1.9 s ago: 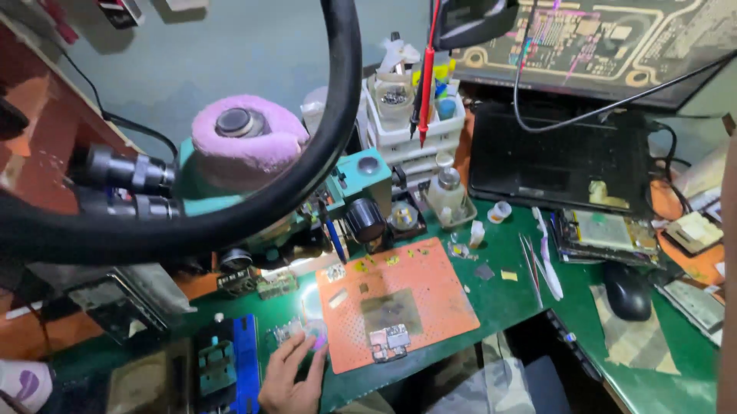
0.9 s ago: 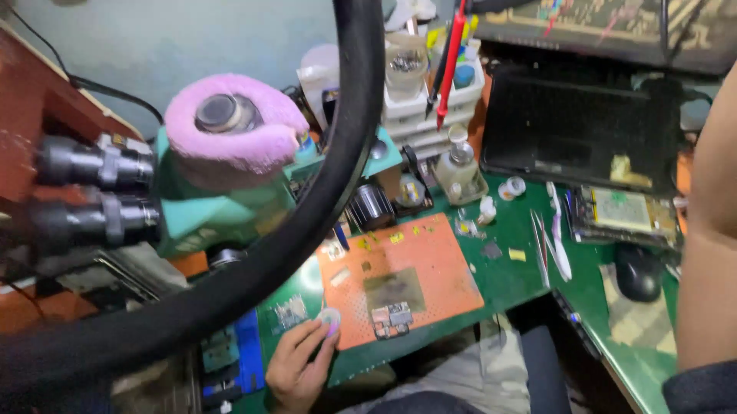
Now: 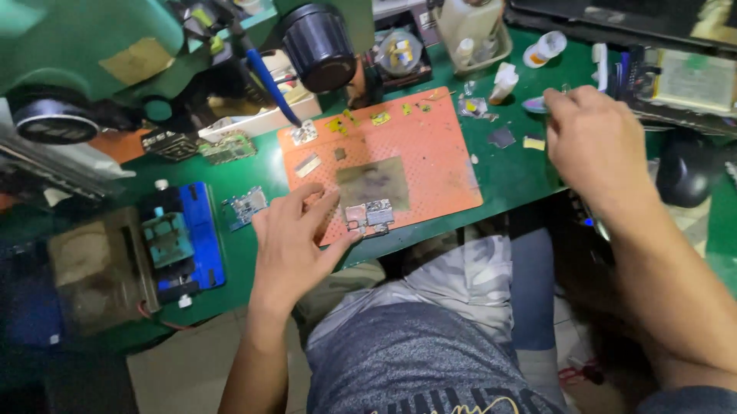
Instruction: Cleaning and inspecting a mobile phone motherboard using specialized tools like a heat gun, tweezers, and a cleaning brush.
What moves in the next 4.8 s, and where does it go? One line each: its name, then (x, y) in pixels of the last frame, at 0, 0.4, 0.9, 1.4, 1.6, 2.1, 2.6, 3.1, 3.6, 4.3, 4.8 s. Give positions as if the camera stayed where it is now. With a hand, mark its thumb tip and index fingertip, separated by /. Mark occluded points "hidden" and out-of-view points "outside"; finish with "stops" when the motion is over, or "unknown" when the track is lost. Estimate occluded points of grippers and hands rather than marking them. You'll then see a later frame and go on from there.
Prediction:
black phone motherboard: (370, 219) (371, 216) (361, 202) (355, 204) (358, 206) (360, 206) (337, 199) (344, 190) (349, 190) stops
white and purple toothbrush: (600, 69) (600, 69) (572, 95) (578, 73) (499, 34) (403, 105) (300, 181) (359, 200) (367, 201) (378, 204) (378, 208)
left hand: (356, 234)/(336, 202) (359, 235)/(345, 214) (353, 200)/(346, 172) (364, 230)/(343, 180) (367, 232)/(345, 177) (372, 233)/(336, 174) (363, 216)/(300, 166) (364, 216)/(293, 167) (371, 227)/(300, 168) (371, 224)/(297, 169) (370, 224)/(294, 170)
right hand: (546, 124)/(537, 98) (613, 140)/(628, 148) (591, 133)/(616, 133) (656, 101)/(675, 85) (600, 48)/(597, 8) (562, 36)/(565, 58) (449, 227)/(437, 193) (438, 265)/(418, 232) (435, 267)/(418, 233) (441, 272)/(421, 235) (441, 277)/(421, 239)

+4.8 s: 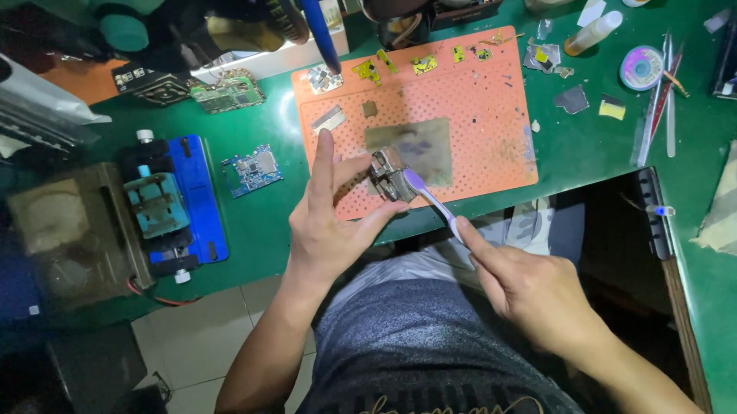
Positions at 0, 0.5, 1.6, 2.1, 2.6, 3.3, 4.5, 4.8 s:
black phone motherboard: (391, 176) (393, 175) (392, 178) (398, 178) (398, 182) (404, 156) (409, 167) (409, 167)
white and purple toothbrush: (449, 216) (448, 212) (450, 218) (453, 225) (476, 231) (721, 120) (692, 103) hidden
metal tweezers: (659, 103) (659, 103) (659, 103) (659, 103) (659, 103) (659, 103) (557, 202) (524, 233)
left hand: (403, 208)/(317, 141) (404, 208)/(318, 141) (393, 204)/(315, 140) (404, 207)/(318, 136) (394, 206)/(318, 131) (370, 158)/(381, 90) (386, 194)/(380, 130) (390, 194)/(370, 130)
right hand: (474, 268)/(457, 225) (474, 263)/(455, 220) (476, 256)/(466, 224) (477, 269)/(461, 230) (498, 278)/(485, 234) (706, 162)/(719, 150) outside/(716, 183) (543, 246)/(552, 240)

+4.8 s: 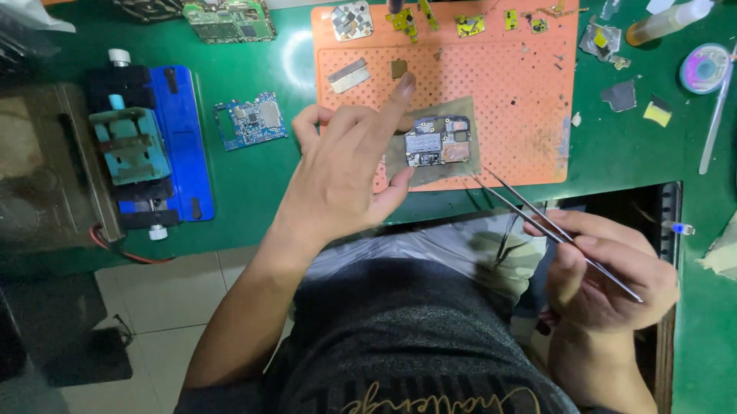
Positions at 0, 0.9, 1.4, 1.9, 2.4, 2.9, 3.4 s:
metal tweezers: (561, 235) (476, 223) (472, 223) (470, 223) (467, 220) (471, 219) (481, 223)
left hand: (408, 168)/(406, 90) (408, 170)/(403, 86) (406, 172)/(396, 136) (408, 173)/(397, 138) stops
right hand: (575, 250)/(582, 244) (464, 226)/(463, 210) (456, 239)/(451, 207) (455, 239)/(450, 206) (453, 239)/(447, 205) (456, 238)/(452, 204) (470, 232)/(461, 207)

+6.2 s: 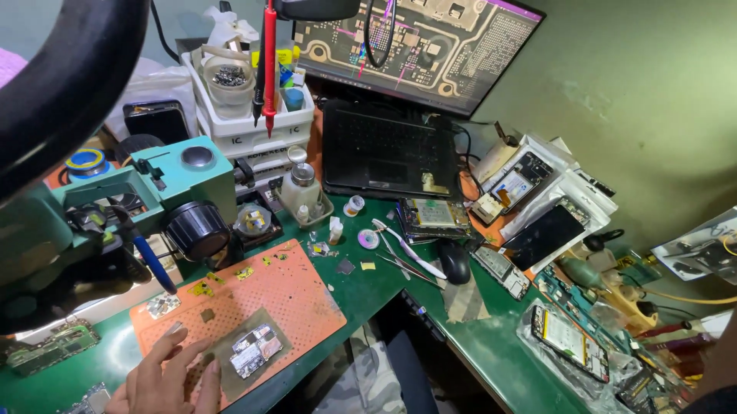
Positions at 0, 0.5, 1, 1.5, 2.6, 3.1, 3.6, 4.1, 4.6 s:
black phone motherboard: (256, 351) (256, 351) (249, 353) (244, 338) (335, 322) (271, 382) (282, 365) (273, 354) (292, 331)
white tissue: hidden hidden hidden (361, 294) (329, 348) (265, 406) (274, 398) (254, 396) (235, 406)
left hand: (216, 367)/(209, 342) (232, 365)/(221, 342) (242, 363)/(234, 334) (229, 342)/(231, 349) (311, 338)/(309, 330) (257, 407)/(258, 383) (274, 388)/(262, 380) (258, 385)/(248, 375) (251, 402)/(216, 377)

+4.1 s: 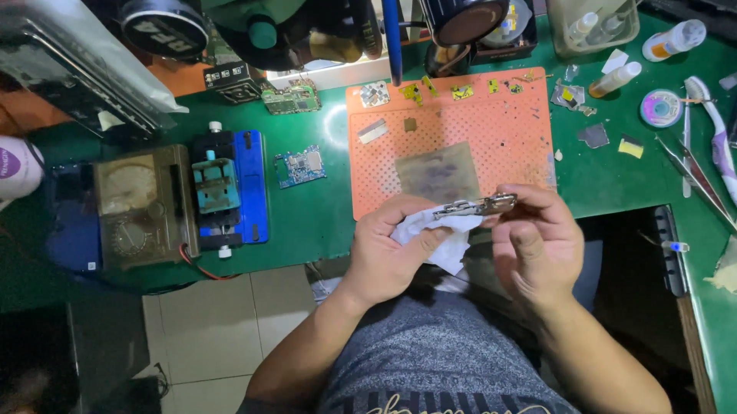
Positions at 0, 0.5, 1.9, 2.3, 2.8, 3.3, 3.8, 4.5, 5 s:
black phone motherboard: (474, 207) (505, 192) (467, 228) (466, 228) (465, 230) (466, 231) (468, 233) (467, 235) (468, 229)
white tissue: (438, 236) (417, 234) (417, 249) (416, 250) (415, 250) (413, 248) (415, 252) (415, 252) (413, 246)
left hand: (446, 229)/(438, 212) (432, 238)/(409, 197) (439, 245)/(432, 225) (437, 245)/(429, 226) (435, 245)/(427, 226) (433, 241)/(427, 224) (435, 247)/(427, 231) (435, 248)/(428, 231) (433, 241)/(427, 226)
right hand: (511, 228)/(509, 193) (527, 218)/(533, 204) (503, 223)/(486, 254) (501, 223)/(488, 248) (501, 220)/(487, 246) (506, 219)/(488, 252) (514, 217)/(494, 250) (508, 218)/(497, 252) (510, 223)/(493, 247)

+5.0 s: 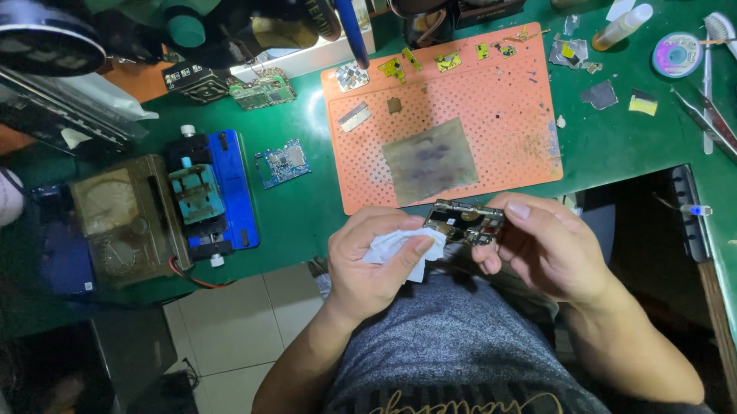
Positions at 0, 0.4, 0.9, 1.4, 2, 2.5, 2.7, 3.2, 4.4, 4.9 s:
black phone motherboard: (464, 222) (465, 244) (468, 240) (467, 239) (467, 239) (464, 234) (471, 225) (443, 215) (435, 167) (435, 167)
white tissue: (405, 247) (408, 260) (408, 264) (408, 263) (408, 263) (408, 259) (424, 262) (446, 228) (598, 221) hidden
left hand: (427, 240)/(419, 225) (418, 259)/(423, 223) (420, 254)/(424, 225) (420, 252)/(425, 226) (420, 251)/(424, 225) (416, 249)/(422, 222) (400, 257)/(422, 214) (434, 238)/(418, 213) (350, 227)/(344, 193) (280, 178)/(271, 141)
right hand: (510, 210)/(494, 237) (491, 272)/(516, 209) (491, 271)/(524, 209) (488, 267)/(522, 209) (487, 265)/(516, 210) (483, 262)/(505, 209) (481, 255)/(508, 201) (457, 249)/(486, 214) (574, 238)/(566, 231) unknown

